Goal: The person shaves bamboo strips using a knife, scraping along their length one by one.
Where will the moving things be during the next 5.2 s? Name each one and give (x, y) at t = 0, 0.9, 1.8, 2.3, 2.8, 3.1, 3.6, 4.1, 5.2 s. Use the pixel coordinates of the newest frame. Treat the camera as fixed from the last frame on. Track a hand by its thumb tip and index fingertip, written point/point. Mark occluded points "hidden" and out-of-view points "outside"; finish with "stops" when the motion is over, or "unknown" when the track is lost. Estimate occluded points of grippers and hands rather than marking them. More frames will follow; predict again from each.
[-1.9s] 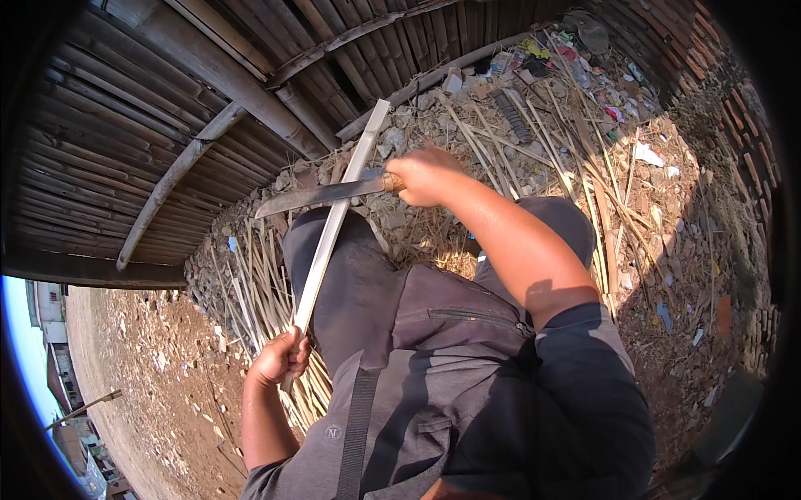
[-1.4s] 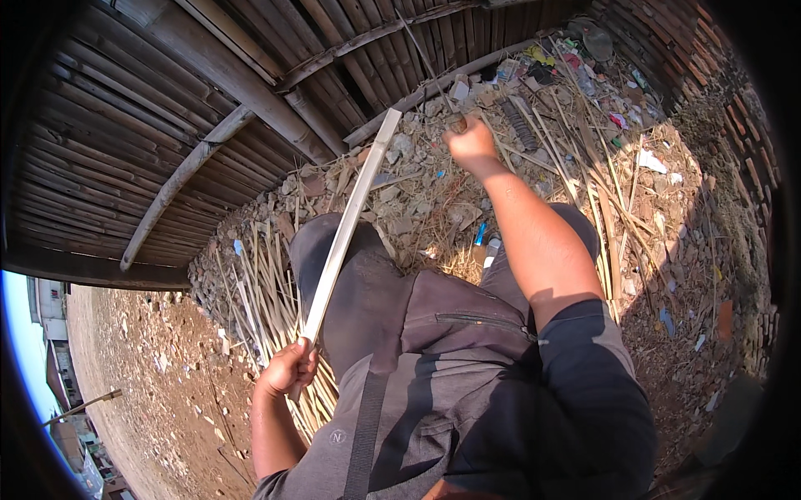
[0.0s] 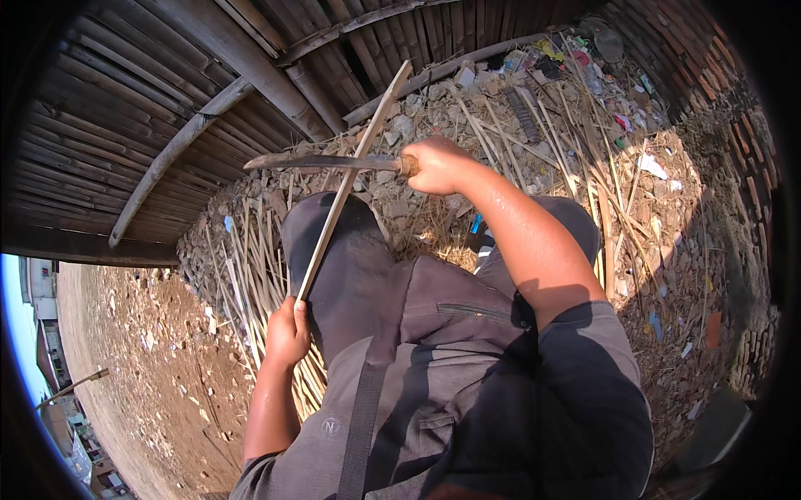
long knife with wooden handle: (334, 161) (379, 112) (392, 118) (397, 106) (345, 174) (474, 79) (348, 154) (375, 112) (336, 203)
wide flat bamboo strip: (347, 185) (344, 188) (335, 205) (337, 200) (327, 209) (328, 209) (317, 200) (351, 197) (354, 199)
left hand: (300, 303)/(298, 318) (294, 301)/(295, 312) (284, 315)/(283, 332) (281, 310)/(282, 328) (278, 320)/(283, 341) (283, 324)/(291, 343) (295, 313)/(292, 313) (309, 306)/(302, 323) (311, 308)/(299, 324)
right hand: (417, 181)/(411, 171) (439, 154)/(431, 142) (448, 166)/(440, 151) (452, 148)/(447, 134) (424, 181)/(414, 168) (470, 127)/(479, 124) (414, 179)/(411, 163) (430, 154)/(429, 142) (415, 194)/(411, 181)

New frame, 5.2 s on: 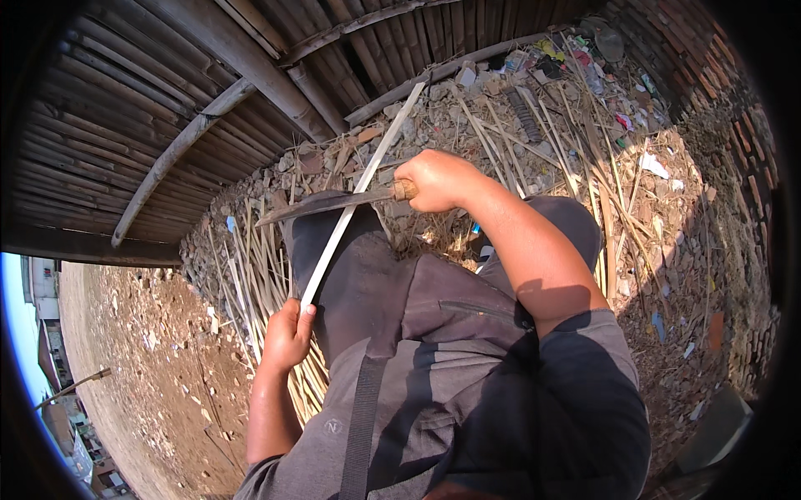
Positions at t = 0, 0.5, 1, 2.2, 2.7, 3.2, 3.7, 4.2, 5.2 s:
long knife with wooden handle: (338, 201) (351, 160) (396, 96) (357, 134) (381, 105) (365, 113) (367, 115) (336, 158) (326, 201)
wide flat bamboo strip: (355, 197) (352, 194) (354, 191) (336, 181) (347, 185) (344, 186) (346, 191) (349, 190) (353, 189)
left hand: (312, 306)/(300, 323) (318, 303)/(307, 317) (317, 305)/(307, 319) (317, 289)/(322, 301) (312, 287)/(301, 303) (310, 293)/(304, 308) (314, 296)/(301, 309) (314, 293)/(299, 306) (315, 290)/(299, 303)
right hand: (417, 192)/(412, 180) (425, 184)/(420, 177) (443, 151)/(446, 133) (421, 170)/(412, 159) (435, 147)/(431, 124) (428, 151)/(427, 136) (425, 160)/(422, 144) (408, 186)/(400, 172) (409, 198)/(402, 186)

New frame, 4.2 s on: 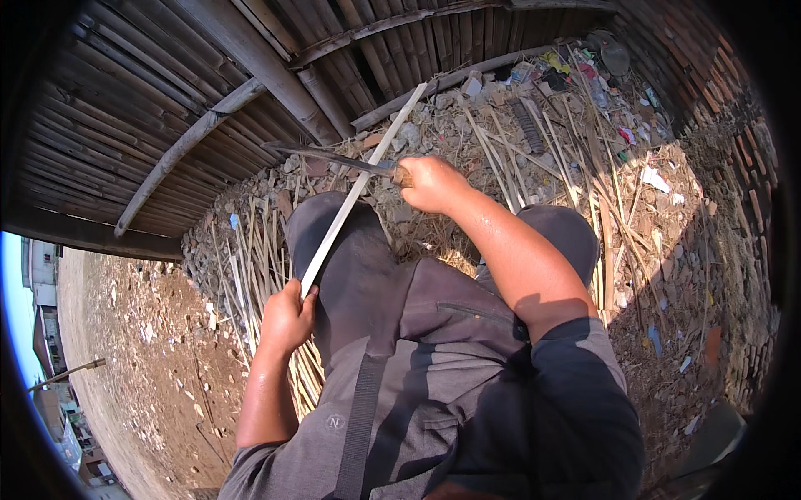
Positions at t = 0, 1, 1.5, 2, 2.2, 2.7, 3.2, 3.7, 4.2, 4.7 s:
long knife with wooden handle: (344, 160) (332, 202) (324, 214) (324, 213) (387, 116) (372, 135) (353, 140) (348, 152) (356, 141) (345, 156)
right hand: (413, 191)/(406, 177) (414, 203)/(407, 191) (413, 206)/(403, 196) (408, 203)/(401, 192) (437, 156)/(434, 144) (429, 171)/(424, 163) (418, 178)/(412, 169) (410, 188)/(412, 179) (418, 181)/(412, 168) (419, 184)/(417, 170)

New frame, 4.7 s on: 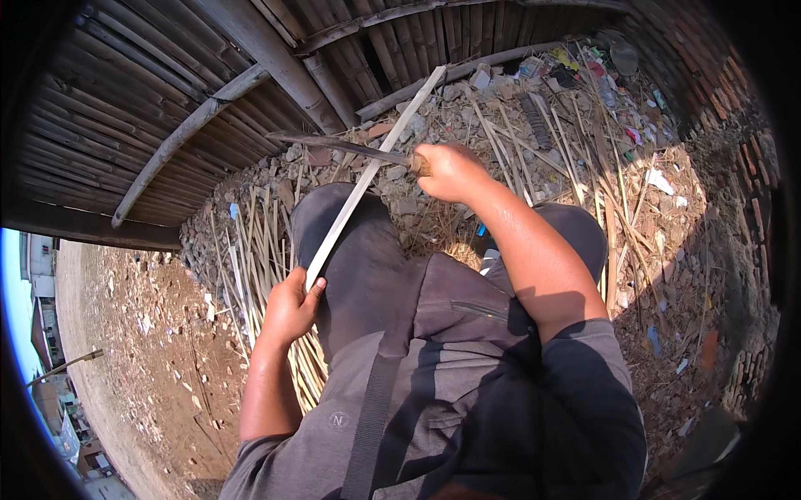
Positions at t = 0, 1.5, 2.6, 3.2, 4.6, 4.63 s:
long knife with wooden handle: (352, 147) (630, 159) (597, 251) (587, 266) (647, 222) (644, 221)
thin narrow bamboo strip: hidden hidden (572, 222) (572, 208) (583, 135) (578, 133)
left hand: (323, 280)/(304, 294) (288, 323)/(288, 325) (268, 322)/(267, 324) (279, 313)/(280, 314) (384, 168)/(376, 142) (383, 168)/(374, 141)
right hand: (428, 178)/(426, 163) (613, 210)/(619, 206) (589, 285)/(594, 285) (583, 303)/(589, 299) (665, 283)/(672, 266) (666, 282)/(673, 265)

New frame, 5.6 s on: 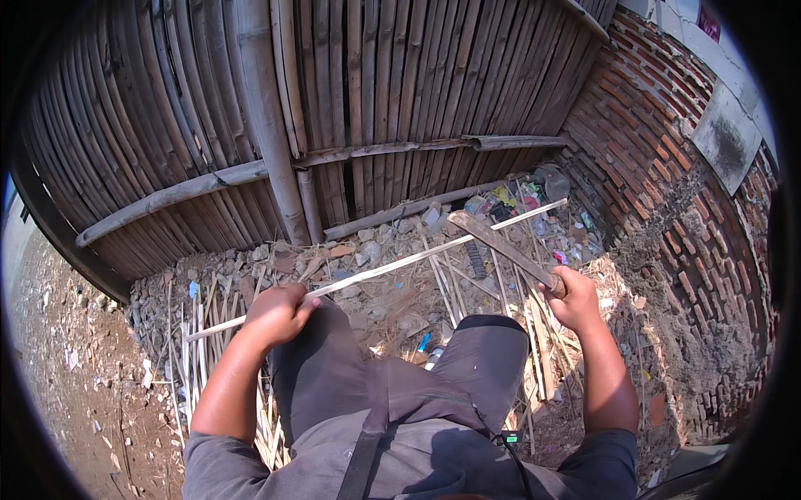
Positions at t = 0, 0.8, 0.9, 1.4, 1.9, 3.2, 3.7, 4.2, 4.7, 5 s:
long knife with wooden handle: (508, 251) (332, 294) (382, 236) (401, 215) (408, 214) (327, 272) (329, 281) (333, 274) (365, 234) (374, 236)
thin narrow bamboo strip: (382, 269) (326, 308) (325, 311) (321, 303) (323, 303) (320, 289) (317, 295) (309, 305) (308, 299) (325, 308)
left hand: (317, 305)/(301, 305) (278, 359)/(265, 369) (278, 358)/(265, 366) (275, 352)/(262, 361) (274, 349)/(261, 359) (265, 346)/(253, 358) (267, 349)/(254, 362) (264, 348)/(250, 364) (268, 351)/(257, 360) (270, 362)/(258, 375)
right hand: (544, 286)/(552, 275) (399, 305)/(396, 292) (410, 289)/(411, 279) (418, 272)/(419, 259) (421, 271)/(422, 258) (392, 298)/(383, 289) (394, 301)/(386, 290) (400, 299)/(386, 285) (405, 283)/(401, 273) (404, 287)/(399, 274)

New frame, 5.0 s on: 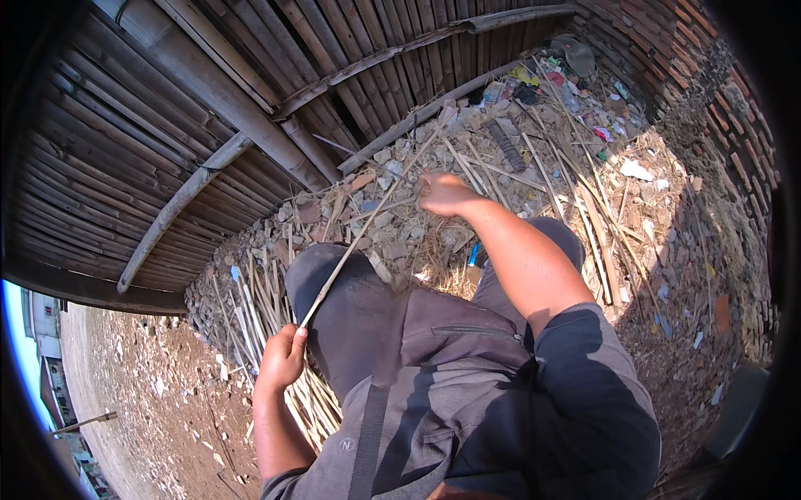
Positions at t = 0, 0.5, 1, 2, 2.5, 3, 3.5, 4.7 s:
long knife with wooden handle: (372, 161) (373, 156) (386, 143) (398, 150) (407, 131) (387, 129) (384, 147) (346, 189)
thin narrow bamboo strip: (348, 252) (338, 249) (332, 250) (340, 256) (338, 255) (330, 247) (328, 256) (335, 255)
left hand: (302, 331)/(296, 346) (302, 327)/(302, 345) (301, 323)/(297, 338) (297, 324)/(287, 335) (298, 323)/(291, 334) (295, 318)/(290, 331) (292, 317)/(290, 333) (301, 322)/(292, 338)
right hand: (421, 206)/(414, 192) (420, 206)/(417, 191) (430, 188)/(423, 171) (436, 189)/(434, 174) (431, 183)/(433, 169) (424, 183)/(424, 165) (424, 192)/(424, 180) (414, 209)/(405, 193)

